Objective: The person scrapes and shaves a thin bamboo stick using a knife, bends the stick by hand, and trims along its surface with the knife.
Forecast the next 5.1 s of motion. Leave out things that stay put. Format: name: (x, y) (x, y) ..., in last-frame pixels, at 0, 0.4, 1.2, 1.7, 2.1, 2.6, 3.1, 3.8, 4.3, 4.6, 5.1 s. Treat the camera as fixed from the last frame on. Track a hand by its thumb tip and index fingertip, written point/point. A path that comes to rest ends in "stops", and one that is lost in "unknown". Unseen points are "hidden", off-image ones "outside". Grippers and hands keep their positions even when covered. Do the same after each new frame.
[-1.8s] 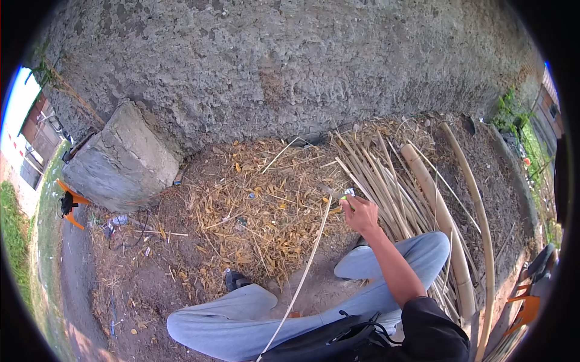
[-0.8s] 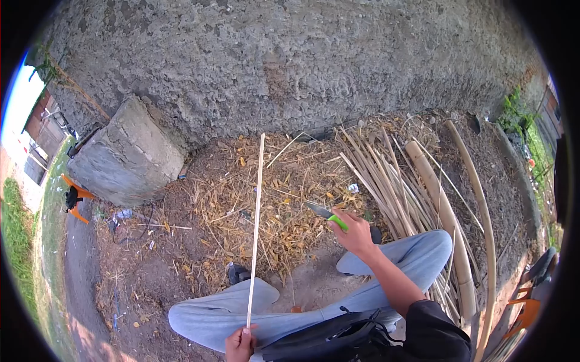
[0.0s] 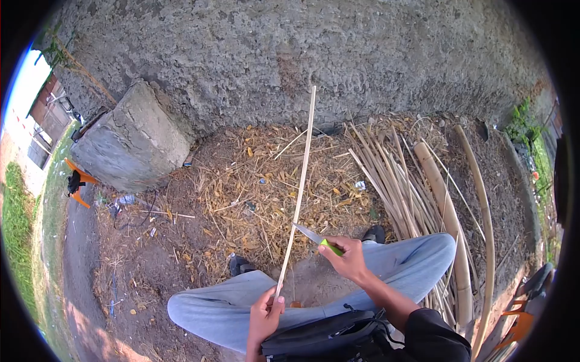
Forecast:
thin bamboo strip: (299, 201) (289, 199) (288, 200) (311, 202) (306, 230) (302, 230) (300, 223) (313, 219) (303, 225) (314, 213) (317, 202)
green-handled knife: (322, 242) (324, 245) (327, 241) (331, 221) (309, 225) (311, 227) (342, 211) (354, 175) (362, 186) (325, 216) (332, 214)
left hand: (282, 298)/(281, 285) (279, 297)/(278, 289) (279, 297)/(280, 288) (282, 299)/(280, 288) (275, 299)/(270, 288) (274, 300)/(267, 288) (272, 299)/(265, 288) (273, 305)/(266, 294) (271, 303)/(264, 292) (278, 300)/(272, 286) (275, 301)/(274, 291)
right hand: (322, 248)/(322, 241) (321, 254)/(326, 235) (323, 250)/(329, 231) (318, 227)/(322, 213) (307, 234)/(308, 222) (312, 233)/(311, 224) (333, 225)/(344, 220) (339, 178)/(337, 186) (346, 184)/(343, 190) (304, 228)/(303, 227) (310, 226)/(308, 227)

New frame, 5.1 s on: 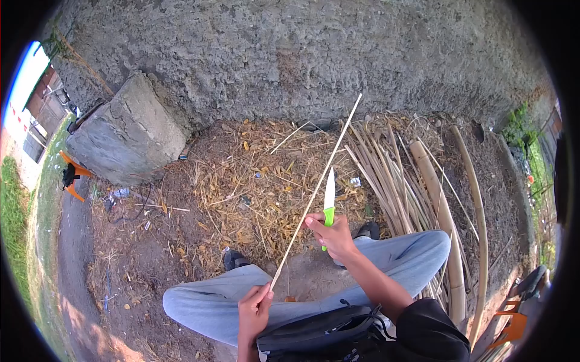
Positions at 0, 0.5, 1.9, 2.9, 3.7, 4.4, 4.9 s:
thin bamboo strip: (314, 195) (315, 196) (298, 204) (298, 201) (309, 197) stops
green-handled knife: (329, 207) (326, 223) (350, 192) (296, 271) stops
left hand: (272, 294)/(270, 284) (273, 295)/(274, 286) (268, 299)/(275, 301) (273, 287)/(276, 281) (279, 286)/(290, 283) (283, 287)/(294, 285) (283, 289)/(290, 284)
right hand: (307, 219)/(305, 220) (310, 222)/(311, 218) (340, 195)/(335, 200) (297, 277)/(296, 264) (298, 277)/(297, 264) (299, 276)/(300, 263) (300, 276)/(301, 263)

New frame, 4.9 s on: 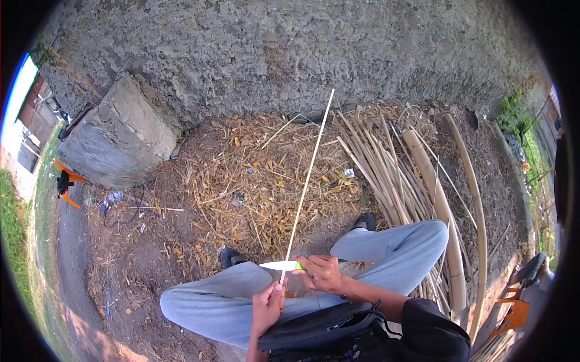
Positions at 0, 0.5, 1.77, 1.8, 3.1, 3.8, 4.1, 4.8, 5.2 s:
thin bamboo strip: (304, 192) (305, 194) (306, 195) (306, 195) (312, 199) (292, 217) (290, 212) (287, 214) (282, 211)
green-handled knife: (294, 265) (299, 257) (305, 237) (305, 237) (329, 180) (402, 153) (361, 172) (345, 185) (342, 188)
left hand: (279, 286)/(286, 281) (279, 289)/(288, 284) (278, 293)/(287, 289) (277, 293)/(286, 289) (280, 301)/(286, 297) (250, 317)/(254, 332) (251, 315)/(254, 329) (252, 312)/(257, 324) (252, 310)/(258, 321)
right hand: (295, 272)/(296, 259) (300, 262)/(302, 248) (307, 243)/(308, 232) (307, 242)/(308, 231) (329, 185)/(334, 179) (409, 139)/(397, 141) (369, 169)/(350, 179) (354, 181)/(332, 194) (350, 185)/(330, 198)

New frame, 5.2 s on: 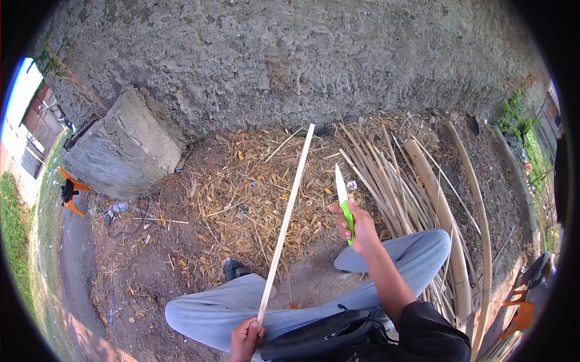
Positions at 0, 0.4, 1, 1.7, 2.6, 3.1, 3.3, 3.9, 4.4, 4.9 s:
thin bamboo strip: (285, 224) (289, 225) (296, 235) (288, 248) (294, 230) (295, 237) (296, 239) (294, 229) (289, 234) (288, 261)
green-handled knife: (343, 201) (345, 200) (345, 204) (354, 213) (379, 204) (376, 206) (375, 206) (374, 208) (369, 210) (359, 211)
left hand: (256, 321)/(262, 331) (257, 321)/(262, 333) (265, 324)/(262, 312) (265, 274)/(266, 256) (203, 247)/(209, 240) (198, 253)/(207, 250) (197, 254)/(207, 251) (217, 248)/(226, 262) (259, 253)/(245, 241) (278, 278)/(270, 269)
right hand: (351, 199)/(332, 211) (352, 196)/(332, 208) (353, 201)/(334, 212) (338, 218)/(337, 218) (366, 202)/(364, 207) (372, 201)/(360, 206) (372, 201)/(360, 207) (365, 205)/(356, 208) (363, 207)/(353, 212) (353, 210)/(342, 213)

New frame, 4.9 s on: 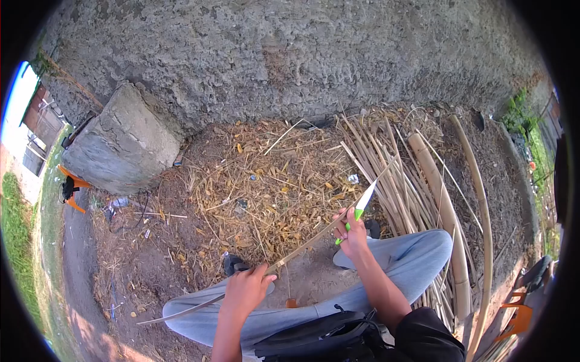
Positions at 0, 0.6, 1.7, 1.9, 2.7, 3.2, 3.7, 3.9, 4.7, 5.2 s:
thin bamboo strip: (283, 262) (326, 223) (291, 201) (296, 208) (310, 235) (305, 254) (303, 259) (283, 251) (279, 231) (283, 222)
green-handled knife: (359, 210) (345, 217) (285, 272) (295, 256) (334, 213) (348, 197) (360, 189) (368, 193) (319, 232) (288, 283)
left hand: (272, 278)/(265, 269) (291, 284)/(287, 273) (275, 277)/(278, 287) (278, 282)/(283, 283) (268, 320)/(273, 315) (256, 336)/(260, 339) (247, 343)/(250, 354) (247, 336)/(252, 345) (263, 299)/(274, 295) (270, 285)/(281, 289)
right hand: (353, 208)/(341, 212) (328, 223)/(323, 217) (287, 280)/(284, 267) (296, 261)/(294, 249) (331, 217)/(333, 207) (347, 200)/(349, 191) (357, 187)/(358, 181) (365, 190)/(357, 189) (318, 235)/(317, 230) (289, 289)/(285, 277)

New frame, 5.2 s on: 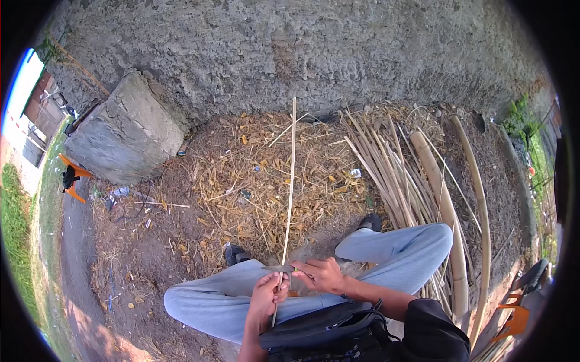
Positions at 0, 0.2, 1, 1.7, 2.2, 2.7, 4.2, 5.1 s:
thin bamboo strip: (290, 208) (288, 211) (296, 214) (302, 211) (312, 214) (304, 220) hidden (295, 252)
green-handled knife: (295, 270) (292, 270) (305, 247) (310, 238) (326, 212) (321, 209) hidden (349, 168)
left hand: (276, 272)/(287, 276) (277, 273)/(286, 278) (282, 277)/(291, 285) (283, 286)/(290, 294) (280, 297)/(287, 305) (272, 305)/(278, 313) unknown
right hand: (295, 275)/(292, 264) (293, 276)/(291, 263) (303, 253)/(305, 241) (309, 245)/(311, 233) (326, 217)/(328, 208) (322, 212)/(324, 204) unknown

